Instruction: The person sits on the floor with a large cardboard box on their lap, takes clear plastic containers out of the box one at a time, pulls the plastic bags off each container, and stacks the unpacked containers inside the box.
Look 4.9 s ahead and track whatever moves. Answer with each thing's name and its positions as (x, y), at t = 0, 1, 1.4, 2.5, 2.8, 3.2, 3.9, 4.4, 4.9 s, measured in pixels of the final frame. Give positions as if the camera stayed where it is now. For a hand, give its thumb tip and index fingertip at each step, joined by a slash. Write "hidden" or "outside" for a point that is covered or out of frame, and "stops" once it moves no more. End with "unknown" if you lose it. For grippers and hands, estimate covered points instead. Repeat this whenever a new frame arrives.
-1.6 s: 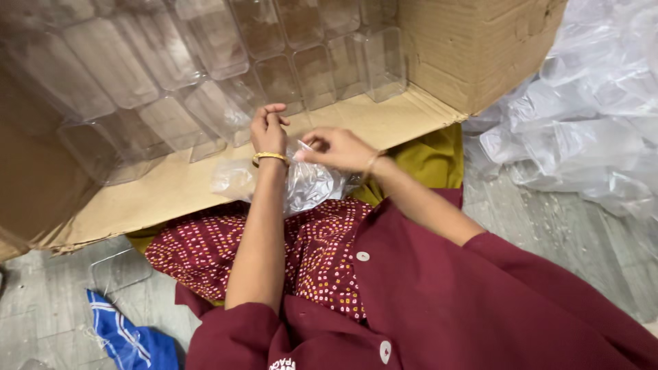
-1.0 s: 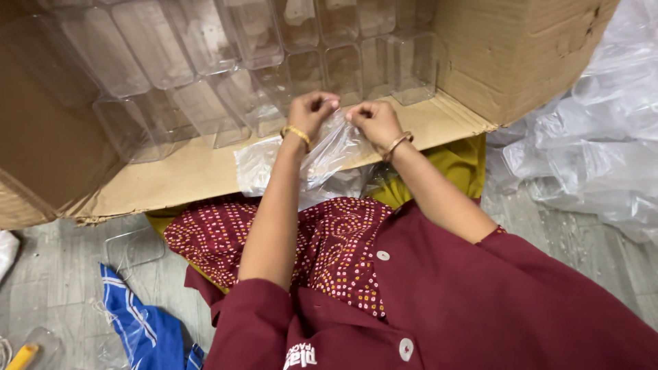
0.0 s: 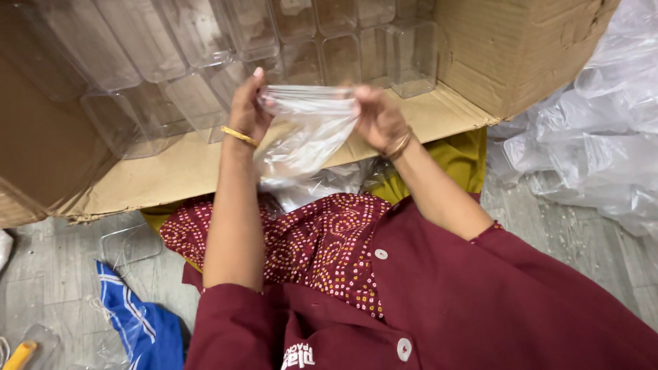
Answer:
clear plastic bag: (306, 125) (300, 111) (333, 110) (268, 121) (306, 111) (643, 59) hidden hidden hidden
clear plastic container: (302, 64) (295, 70) (327, 86) (273, 128) (313, 114) outside hidden hidden hidden
pile of bagged containers: (594, 139) (594, 139) (594, 139) (594, 139) (594, 139) (594, 139) (594, 139) outside outside
left hand: (259, 67)/(258, 84) (258, 64)/(253, 49) (296, 63)/(304, 64) (284, 107)/(296, 93) (314, 112)/(319, 111) (311, 121)/(314, 124) (469, 162)/(492, 153) (467, 211)/(500, 215) (473, 189)/(483, 181)
right hand: (360, 91)/(347, 90) (322, 53)/(316, 45) (332, 50)/(329, 47) (314, 117)/(297, 87) (327, 142)/(347, 80) outside outside outside outside

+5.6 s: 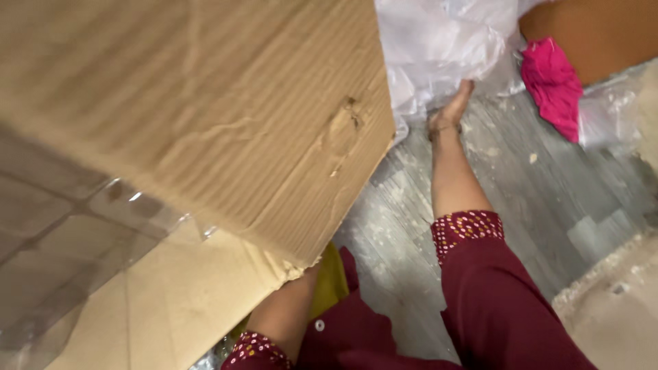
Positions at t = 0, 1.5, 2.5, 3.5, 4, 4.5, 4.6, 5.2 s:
row of three clear containers: hidden (9, 342) outside outside stops
bunch of clear containers: hidden hidden hidden hidden hidden outside (27, 208) (79, 222)
left hand: (335, 177)/(326, 158) (39, 309)/(46, 297) outside unknown
right hand: (475, 69)/(479, 65) (127, 254)/(109, 195) (138, 262)/(135, 214) unknown

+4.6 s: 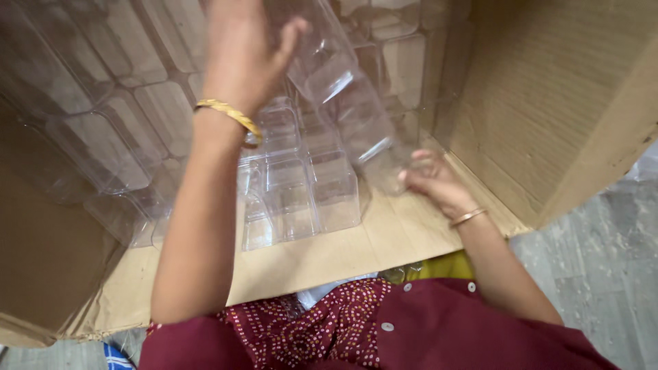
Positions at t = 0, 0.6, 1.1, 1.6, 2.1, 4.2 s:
clear plastic container: (269, 128) (269, 128) (269, 128) (264, 129) (385, 161) hidden
bunch of clear containers: (347, 103) (365, 127) (361, 144) (372, 145) (438, 121) (399, 178)
left hand: (294, 20)/outside (355, 126)/(353, 89) (343, 163)/(341, 137) (268, 129)/(251, 96) (411, 153)/(380, 124) outside
right hand: (404, 170)/(415, 148) (388, 181)/(393, 167) (401, 154)/(395, 136) (354, 101)/(369, 47) (449, 122)/(445, 115) outside

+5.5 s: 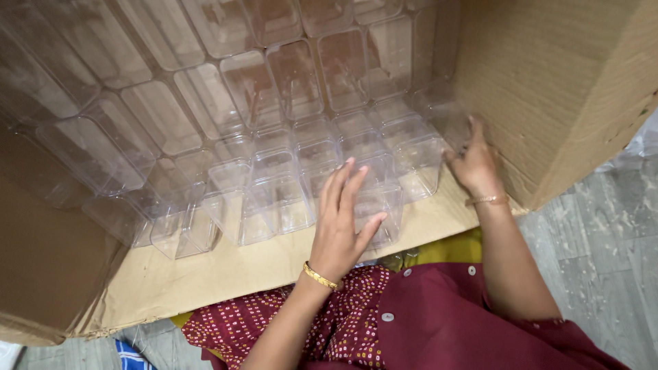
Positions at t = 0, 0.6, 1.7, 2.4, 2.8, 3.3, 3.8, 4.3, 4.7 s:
pair of clear containers: (411, 175) (426, 191) (463, 151) stops
long row of clear containers: hidden hidden (296, 16) (325, 7) outside (317, 4) (299, 30) (311, 88) (266, 111)
left hand: (385, 215)/(361, 166) (416, 206)/(390, 149) (163, 66)/(126, 31) (191, 43)/(135, 10) (193, 40)/(115, 8) (199, 21)/outside (188, 79)/(157, 72) (216, 150)/(178, 124) (186, 193)/(138, 156)
right hand: (446, 152)/(473, 115) (443, 188)/(463, 131) (476, 72)/(495, 14) unknown

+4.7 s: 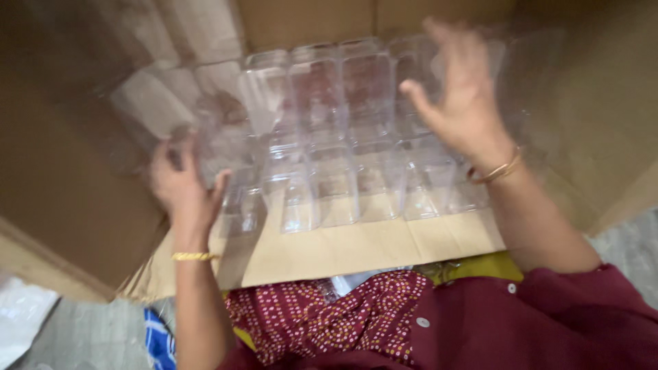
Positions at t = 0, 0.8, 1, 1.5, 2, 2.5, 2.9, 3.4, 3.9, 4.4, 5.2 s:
clear plastic container: hidden (226, 175) (224, 185) (219, 186) (324, 120) (329, 118) (319, 125) stops
clear plastic container: hidden (236, 210) (236, 210) (236, 210) (228, 197) (282, 131) (264, 132) stops
clear container with printed label: hidden (184, 116) (184, 116) (184, 116) (184, 116) (184, 116) (184, 113) (159, 162) (373, 114) stops
clear plastic container: hidden hidden hidden hidden hidden (123, 128) (123, 128) (129, 130) (135, 131) (137, 131) (438, 111)
left hand: (230, 176)/(193, 133) (209, 177)/(203, 170) (204, 201)/(197, 195) (231, 239)/(221, 231) (248, 212)/(211, 189) (291, 158)/(261, 138) (222, 118)/(168, 94) (216, 174)/(121, 159) (191, 149)/(107, 145) (171, 145)/(110, 150) (248, 196)/(218, 154)
right hand: (411, 90)/(436, 33) (345, 190)/(338, 159) (311, 209)/(296, 162) (239, 195)/(223, 154) (358, 106)/(351, 65) (347, 118)/(375, 64) (346, 124)/(364, 72) (342, 174)/(384, 97) (380, 141)/(448, 90) (399, 143)/(457, 95) (430, 117)/(474, 78)

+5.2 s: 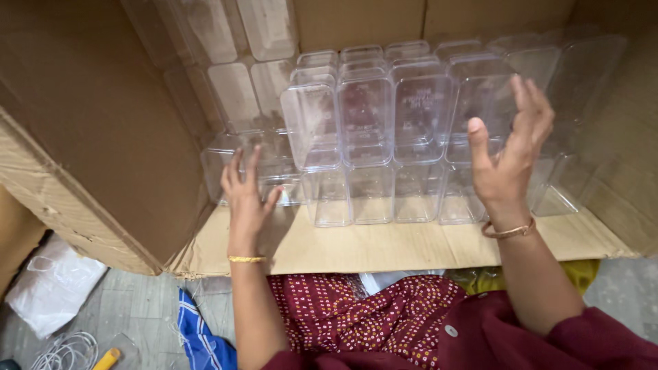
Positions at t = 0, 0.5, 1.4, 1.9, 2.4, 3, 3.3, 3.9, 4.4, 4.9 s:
clear plastic container: (247, 166) (223, 174) (549, 103) stops
clear plastic container: hidden hidden (190, 163) outside (612, 106) stops
row of three clear containers: (211, 31) (211, 31) (211, 31) (211, 31) (211, 31) (265, 12) (277, 39) (383, 206) stops
clear plastic container: hidden hidden hidden hidden hidden (277, 96) (277, 96) (277, 96) (264, 95) (508, 180)
left hand: (282, 191)/(258, 149) (237, 184)/(199, 174) (203, 184)/(140, 175) (303, 150)/(244, 137) (195, 105)/(169, 87) outside (192, 89)/(175, 67) (217, 118)/(196, 101) (265, 102)/(249, 59) (515, 191)/(517, 110)
right hand: (471, 123)/(521, 85) (428, 180)/(438, 145) (526, 133)/(622, 89) (624, 141)/outside (612, 104)/outside (308, 15)/outside (428, 65)/outside (505, 205)/(521, 179) (514, 212)/(545, 188) (547, 218)/(567, 185)

